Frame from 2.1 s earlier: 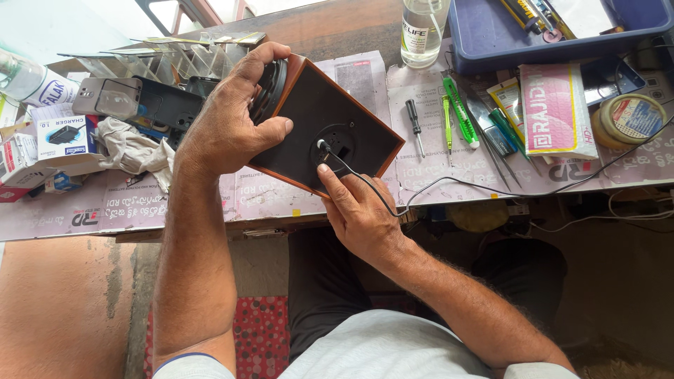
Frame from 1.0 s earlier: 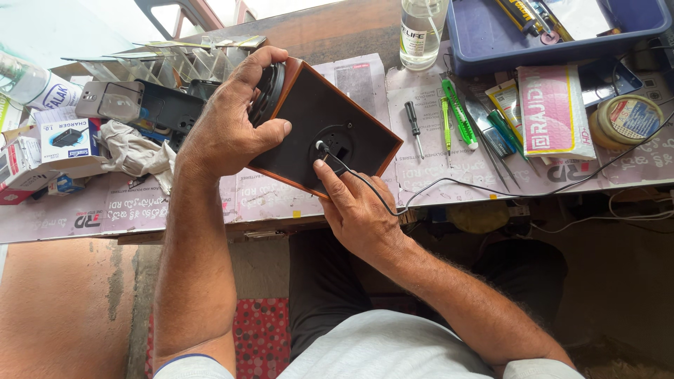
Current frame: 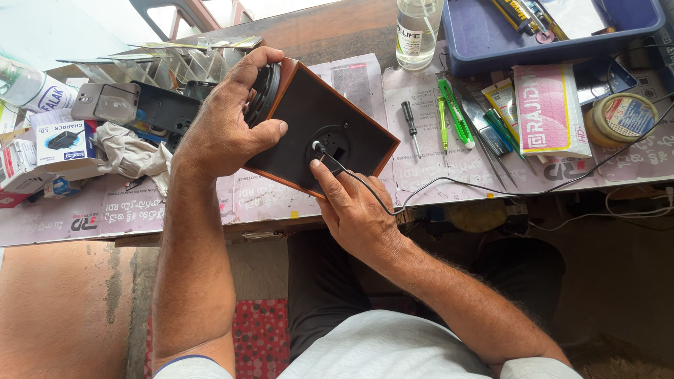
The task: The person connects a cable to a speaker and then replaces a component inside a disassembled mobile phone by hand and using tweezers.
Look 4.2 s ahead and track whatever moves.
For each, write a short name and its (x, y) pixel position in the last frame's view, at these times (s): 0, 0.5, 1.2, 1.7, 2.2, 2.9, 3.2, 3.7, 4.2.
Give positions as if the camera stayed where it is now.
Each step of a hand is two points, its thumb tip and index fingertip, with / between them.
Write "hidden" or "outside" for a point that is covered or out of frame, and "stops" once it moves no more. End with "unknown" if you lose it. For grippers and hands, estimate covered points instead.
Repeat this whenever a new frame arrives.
black and orange speaker: (320, 131) (319, 130) (319, 130) (319, 119) (356, 123) (489, 126) outside outside outside
thin black cable: (449, 180) (449, 176) (445, 179) (448, 170) (474, 174) (512, 126) (530, 102) (556, 75) outside
left hand: (276, 132)/(277, 52) (277, 131)/(275, 52) (279, 133)/(278, 57) (300, 106)/(272, 54) (328, 69)/(319, 46) (319, 131)/(322, 120) (346, 143)/(344, 138) (352, 135)/(350, 130) (358, 138)/(354, 129)
right hand: (321, 198)/(316, 162) (321, 199)/(316, 161) (320, 199)/(317, 160) (317, 207)/(328, 162) (330, 177)/(398, 124) (512, 175)/(588, 88) outside outside outside

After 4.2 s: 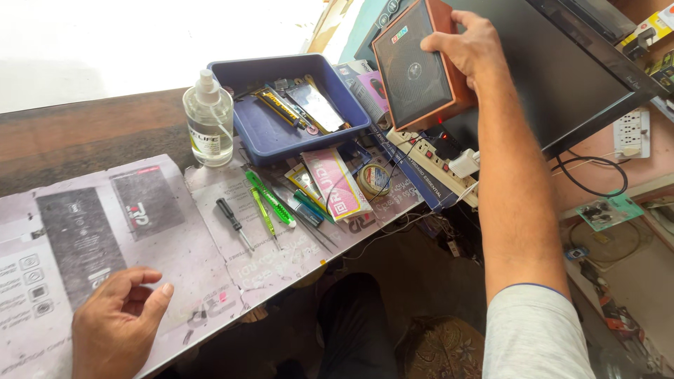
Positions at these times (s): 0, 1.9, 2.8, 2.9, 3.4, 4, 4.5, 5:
black and orange speaker: (421, 63) (402, 107) stops
thin black cable: (392, 174) (376, 187) stops
small black screwdriver: (233, 221) (233, 221) (233, 221) (233, 221) (233, 221) (233, 221) (259, 196) (272, 195)
slim yellow-green tool: (264, 214) (264, 214) (264, 214) (264, 214) (264, 214) (264, 214) (255, 196) (274, 210)
green utility knife: (271, 198) (271, 198) (271, 198) (271, 198) (271, 198) (271, 198) (255, 184) (269, 195)
left hand: (167, 288)/(156, 276) (163, 286)/(154, 279) (149, 304)/(144, 301) (148, 301)/(143, 299) (147, 303)/(143, 301) (150, 309)/(142, 307) (149, 305)/(140, 301) (148, 299)/(138, 293)
right hand: (429, 47)/(449, 14) (438, 74)/(442, 77) outside outside (317, 293)/(318, 287) (272, 237)/(279, 230) (249, 219)/(260, 212) (307, 164)/(324, 145)

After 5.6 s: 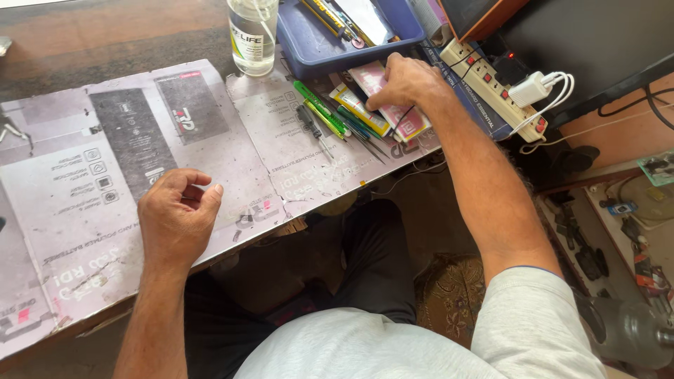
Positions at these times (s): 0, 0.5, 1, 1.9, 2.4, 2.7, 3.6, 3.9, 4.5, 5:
pink and white foam pouch: (390, 100) (378, 96) (332, 101) (177, 150) (177, 150) (177, 150) (177, 150) (177, 150) (162, 132) (129, 110)
left hand: (217, 186)/(209, 182) (216, 187)/(208, 185) (213, 192)/(208, 190) (208, 179)/(192, 171) outside/(232, 371) outside/(235, 371) (252, 205)/(245, 215) (249, 228)/(242, 233) (159, 255)/(166, 251) (56, 110)/(76, 108)
right hand: (373, 111)/(391, 78) (373, 121)/(376, 80) (337, 135)/(324, 87) (274, 167)/(290, 162) (376, 304)/(369, 285) (391, 285)/(383, 278) (376, 231)/(377, 229) (294, 166)/(295, 158) (182, 156)/(180, 100) (151, 87)/(150, 99)

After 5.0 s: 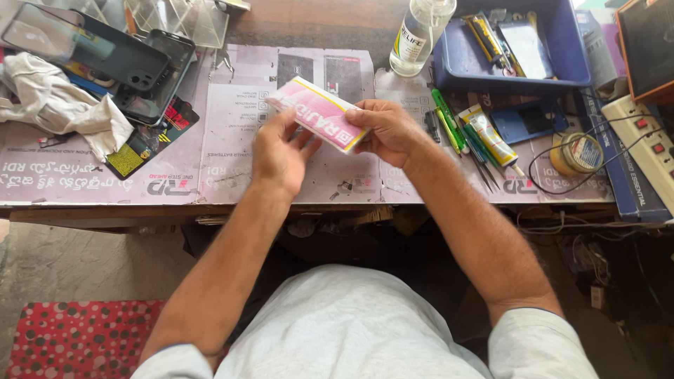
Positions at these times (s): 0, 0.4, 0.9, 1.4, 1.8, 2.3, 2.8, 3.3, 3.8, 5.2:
pink and white foam pouch: (319, 114) (296, 101) (285, 78) (275, 79) (274, 79) (269, 80) (272, 80) (272, 85) (270, 83) (247, 83)
disassembled mobile phone: hidden hidden (345, 120) (328, 118) (323, 118) (318, 116) (320, 116) (319, 119) (322, 121) (348, 123)
small green circuit board: hidden hidden hidden (337, 111) (335, 112) (349, 121) (369, 134) hidden hidden hidden
left hand: (289, 111)/(294, 106) (282, 77)/(291, 56) (296, 68)/(286, 29) (267, 56)/(272, 35) (263, 57)/(272, 36) (255, 57)/(264, 36) (259, 55)/(267, 37) (254, 60)/(267, 39) (250, 58)/(265, 38) (225, 60)/(235, 38)
right hand: (351, 111)/(343, 117) (360, 102)/(331, 112) (357, 105)/(328, 114) (351, 103)/(331, 110) (346, 106)/(338, 120) (364, 119)/(359, 128) (369, 120)/(375, 123) (337, 107)/(333, 118) (341, 110)/(336, 117) (390, 128)/(385, 135)

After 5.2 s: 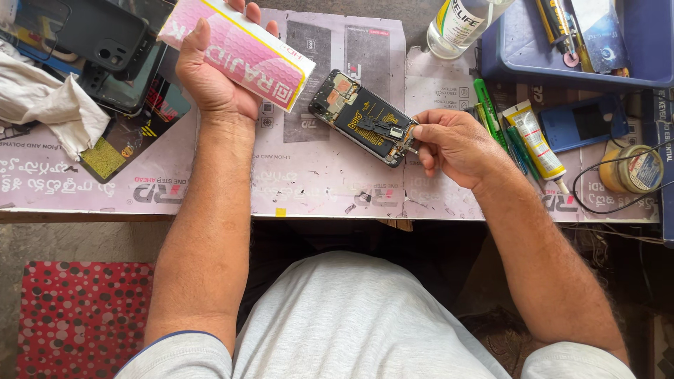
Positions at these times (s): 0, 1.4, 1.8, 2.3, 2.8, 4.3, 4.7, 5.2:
pink and white foam pouch: (237, 51) (233, 55) (225, 54) (256, 60) (237, 50) (230, 43) (258, 54) (254, 52)
left hand: (203, 28)/outside (210, 28)/(225, 2) (221, 43)/outside (295, 85)/(277, 24) (278, 83)/(255, 2) (269, 77)/(266, 9) (285, 119)/(300, 57) (304, 100)/(302, 52)
right hand: (416, 124)/(408, 132) (403, 149)/(405, 140) (430, 124)/(434, 110) (393, 139)/(399, 127) (384, 140)/(388, 130) (317, 110)/(333, 50) (293, 111)/(288, 97) (274, 141)/(276, 76)

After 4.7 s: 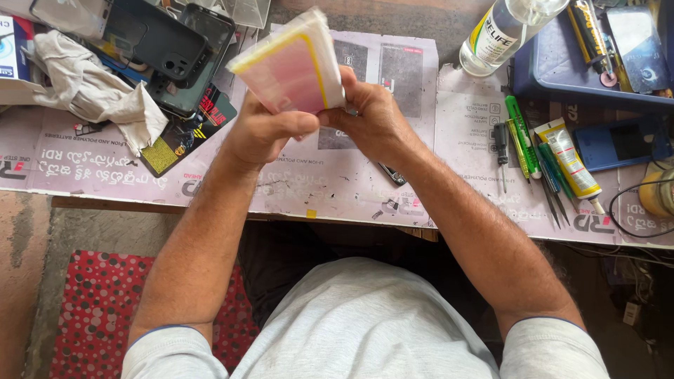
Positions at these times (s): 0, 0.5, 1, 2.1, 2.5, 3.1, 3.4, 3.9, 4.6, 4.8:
pink and white foam pouch: (290, 68) (286, 67) (285, 66) (615, 50) stops
disassembled mobile phone: (392, 174) (392, 174) (392, 174) (392, 174) (392, 174) (359, 78) (337, 78) (336, 78) (282, 85) (260, 83)
left hand: (312, 126)/(328, 71) (330, 110)/(330, 67) (316, 90)/(303, 66) (316, 97)/(314, 83) (324, 111)/(323, 93) (319, 111)/(316, 91) (320, 116)/(319, 91) (338, 123)/(334, 112) (317, 103)/(327, 93) (260, 81)/(272, 71)
right hand: (319, 120)/(315, 107) (301, 147)/(305, 88) (306, 129)/(307, 80) (538, 122)/(543, 110) (513, 136)/(523, 122) (384, 171)/(409, 121) (380, 168)/(402, 123) (388, 160)/(413, 117) (399, 150)/(417, 129) (428, 164)/(429, 156)

